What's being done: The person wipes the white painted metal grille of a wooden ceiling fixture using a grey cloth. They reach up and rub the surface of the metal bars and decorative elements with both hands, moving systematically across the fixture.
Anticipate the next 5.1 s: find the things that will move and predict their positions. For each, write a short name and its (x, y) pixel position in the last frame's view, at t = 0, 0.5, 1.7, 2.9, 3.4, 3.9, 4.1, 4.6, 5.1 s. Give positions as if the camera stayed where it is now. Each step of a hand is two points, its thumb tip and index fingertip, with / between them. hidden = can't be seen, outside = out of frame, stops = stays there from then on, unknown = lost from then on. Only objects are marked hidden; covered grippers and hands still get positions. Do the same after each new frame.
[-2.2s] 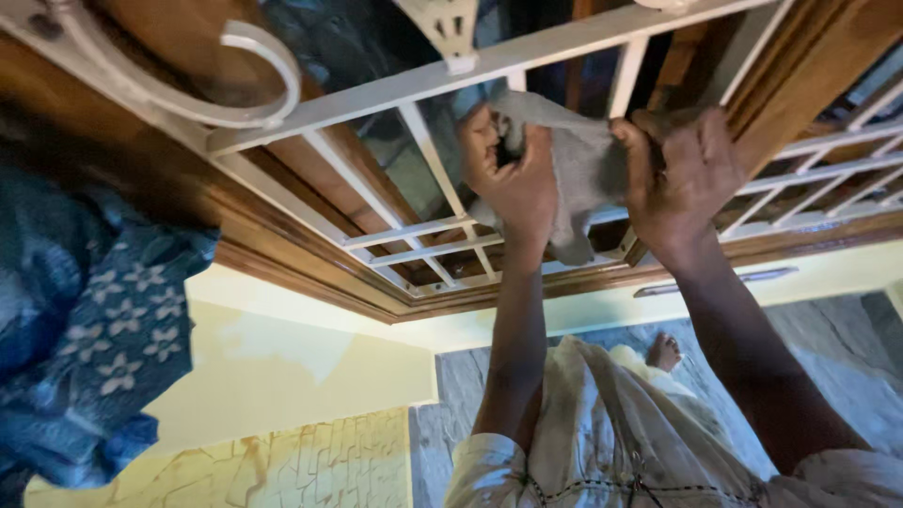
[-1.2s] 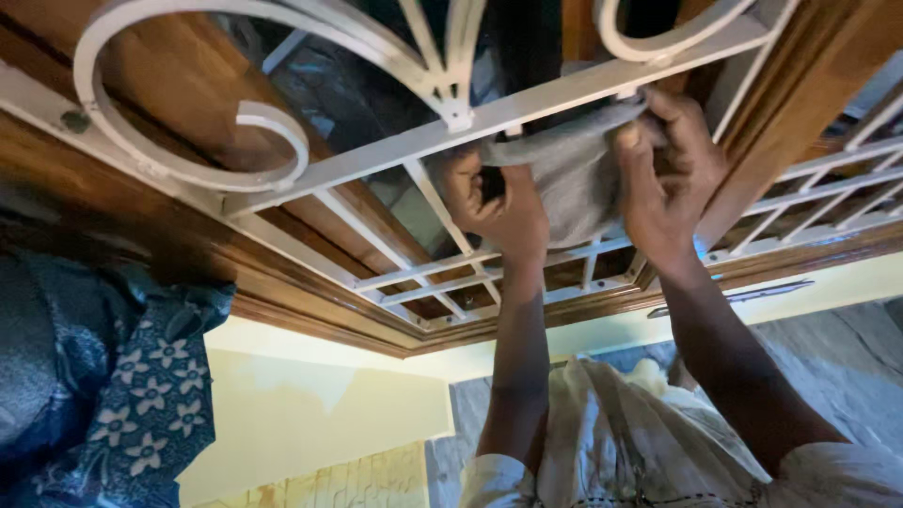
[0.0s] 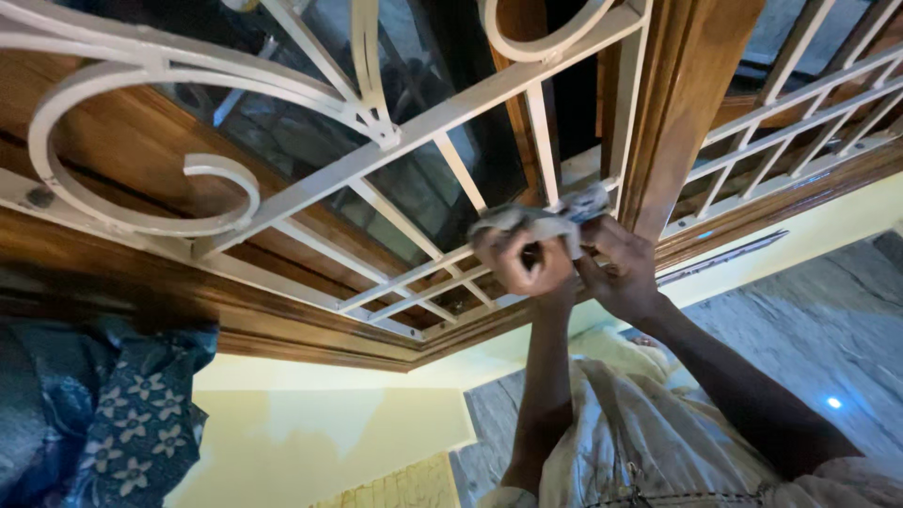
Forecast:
grey cloth: (550, 223) (680, 213) (827, 110) outside (868, 93) (770, 134) (883, 102) (869, 109) (865, 107)
left hand: (542, 224)/(531, 230) (650, 227)/(628, 231) (766, 123)/(762, 124) (891, 83)/(879, 72) (791, 164)/(780, 167) (683, 173)/(681, 170) (807, 151)/(807, 143) (802, 158)/(800, 147) (825, 131)/(815, 120)
right hand: (578, 252)/(574, 238) (766, 215)/(776, 206) (901, 81)/outside outside outside (835, 118)/(845, 97) outside outside (891, 95)/outside

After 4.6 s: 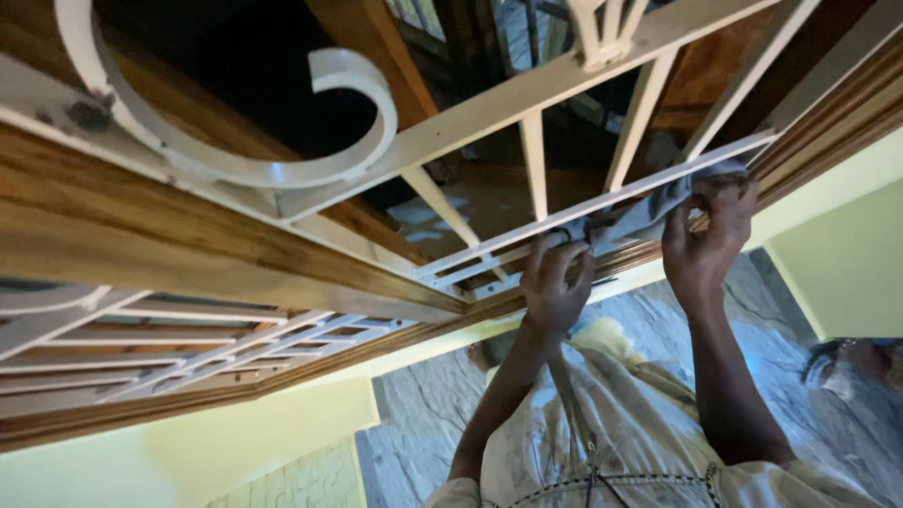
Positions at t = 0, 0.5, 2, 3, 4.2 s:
grey cloth: (642, 216) (639, 213) (477, 268) (594, 262) (506, 287)
left hand: (587, 251)/(581, 244) (603, 231)/(592, 222) (461, 277)/(450, 278) (576, 291)/(560, 288) (468, 275)/(459, 268)
right hand: (689, 201)/(695, 196) (667, 201)/(688, 191) (487, 269)/(485, 256) (640, 259)/(658, 257) (563, 255)/(564, 251)

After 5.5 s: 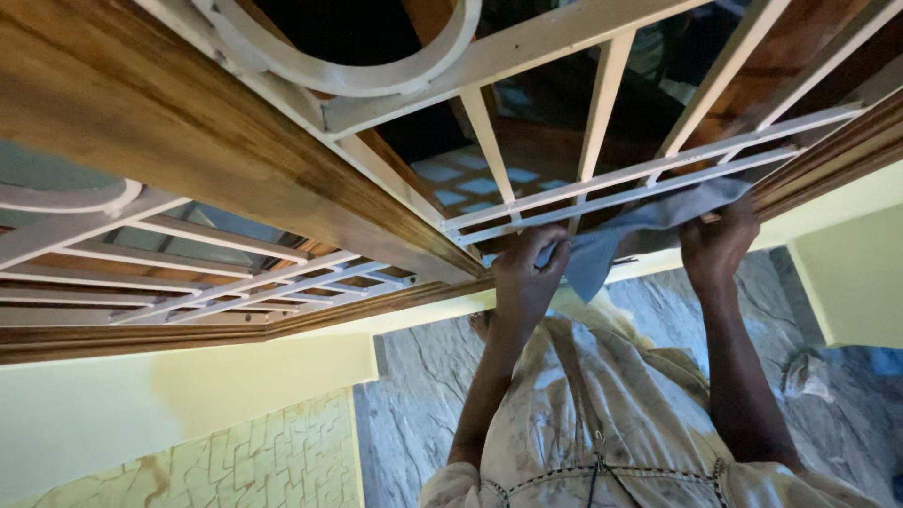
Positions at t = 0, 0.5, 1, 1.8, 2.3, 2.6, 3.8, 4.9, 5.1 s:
grey cloth: (621, 234) (598, 231) (584, 257) (535, 231) (558, 228) (555, 201) (548, 158) (581, 245) (542, 238)
left hand: (567, 243)/(560, 233) (539, 252)/(536, 242) (551, 261)/(548, 248) (485, 235)/(480, 231) (526, 217)/(513, 214) (510, 222)/(502, 221) (515, 136)/(482, 125) (529, 254)/(507, 245) (518, 243)/(504, 233)
right hand: (685, 204)/(703, 187) (639, 209)/(641, 191) (638, 205)/(646, 205) (589, 200)/(600, 203) (581, 207)/(592, 210) (596, 193)/(610, 185) (587, 153)/(601, 152) (616, 241)/(630, 228) (569, 238)/(567, 216)

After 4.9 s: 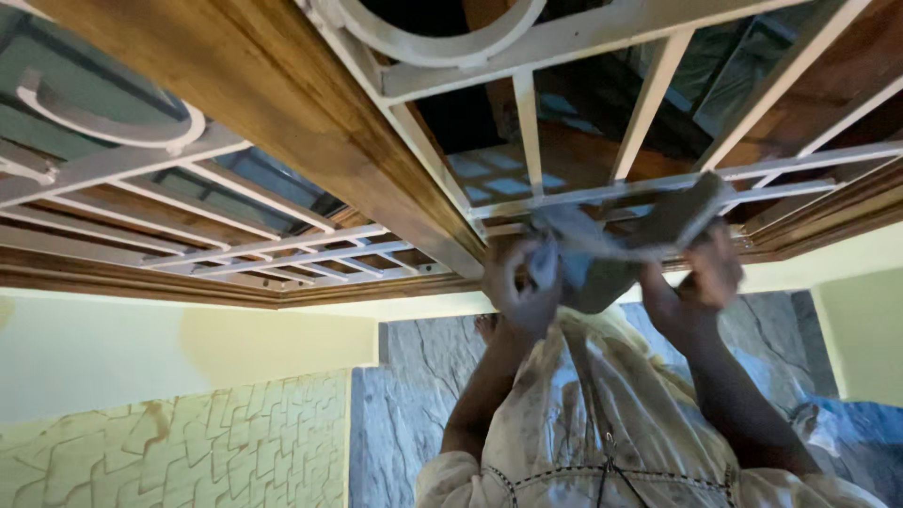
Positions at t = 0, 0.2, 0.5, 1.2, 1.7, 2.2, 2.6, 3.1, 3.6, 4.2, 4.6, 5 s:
grey cloth: (607, 247) (567, 238) (557, 228) (650, 253) (559, 255) (572, 253) (579, 253) (574, 254) (566, 229) (669, 210) (746, 199) (721, 204)
left hand: (553, 250)/(534, 238) (543, 241)/(530, 229) (530, 251)/(520, 226) (631, 288)/(620, 265) (526, 257)/(511, 245) (546, 237)/(541, 230) (552, 245)/(545, 237) (533, 248)/(527, 242) (556, 244)/(545, 226) (645, 243)/(639, 210) (696, 229)/(716, 192) (676, 234)/(682, 220)
right hand: (641, 247)/(657, 236) (594, 241)/(596, 217) (558, 256)/(561, 236) (633, 292)/(640, 279) (593, 235)/(604, 226) (594, 236)/(604, 223) (602, 241)/(607, 230) (612, 246)/(620, 238) (594, 232)/(601, 229) (726, 221)/(720, 216) (792, 217)/(787, 200) (754, 196)/(766, 193)

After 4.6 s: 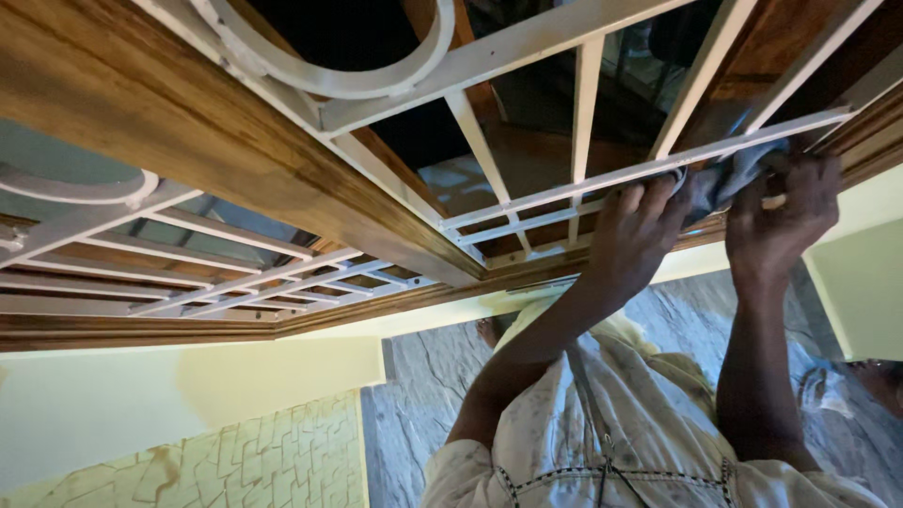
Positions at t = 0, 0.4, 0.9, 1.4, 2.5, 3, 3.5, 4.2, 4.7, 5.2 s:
grey cloth: (720, 181) (696, 188) (705, 188) (679, 205) (656, 235) (659, 243) (640, 247) (623, 245) (550, 262) (521, 349)
left hand: (674, 216)/(688, 177) (656, 222)/(659, 207) (662, 218)/(658, 204) (656, 216)/(657, 197) (635, 228)/(625, 224) (636, 246)/(631, 237) (629, 254)/(623, 243) (603, 252)/(592, 244) (553, 274)/(540, 271) (521, 319)/(521, 292)
right hand: (768, 194)/(761, 178) (728, 176)/(739, 172) (742, 182)/(748, 187) (696, 214)/(702, 199) (682, 221)/(689, 221) (690, 234)/(693, 233) (647, 242)/(653, 234) (640, 245)/(648, 239) (562, 277)/(563, 264) (530, 325)/(531, 286)

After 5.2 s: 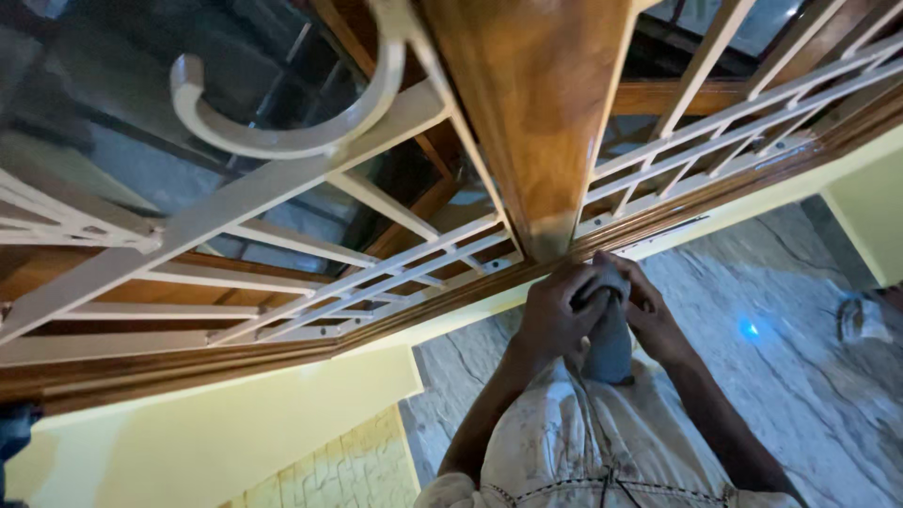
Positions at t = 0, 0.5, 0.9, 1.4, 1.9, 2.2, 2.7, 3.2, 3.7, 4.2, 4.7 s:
grey cloth: (607, 327) (573, 331) (571, 339) (569, 325) (507, 363) (568, 294) (526, 251) (484, 264) (376, 287) (319, 275) (348, 268)
left hand: (606, 297)/(604, 270) (549, 309)/(544, 284) (538, 303)/(531, 283) (498, 301)/(496, 291) (470, 322)/(460, 309) (433, 321)/(419, 303) (448, 338)/(448, 330) (429, 338)/(412, 320) (371, 360)/(328, 308) (341, 297)/(289, 246) (324, 231)/(259, 213)
right hand: (610, 303)/(604, 263) (621, 308)/(607, 292) (588, 337)/(571, 330) (593, 294)/(584, 273) (499, 343)/(494, 310) (548, 296)/(548, 255) (479, 281)/(473, 244) (444, 281)/(429, 247) (413, 334)/(379, 308) (406, 292)/(375, 268) (407, 263)/(413, 245)

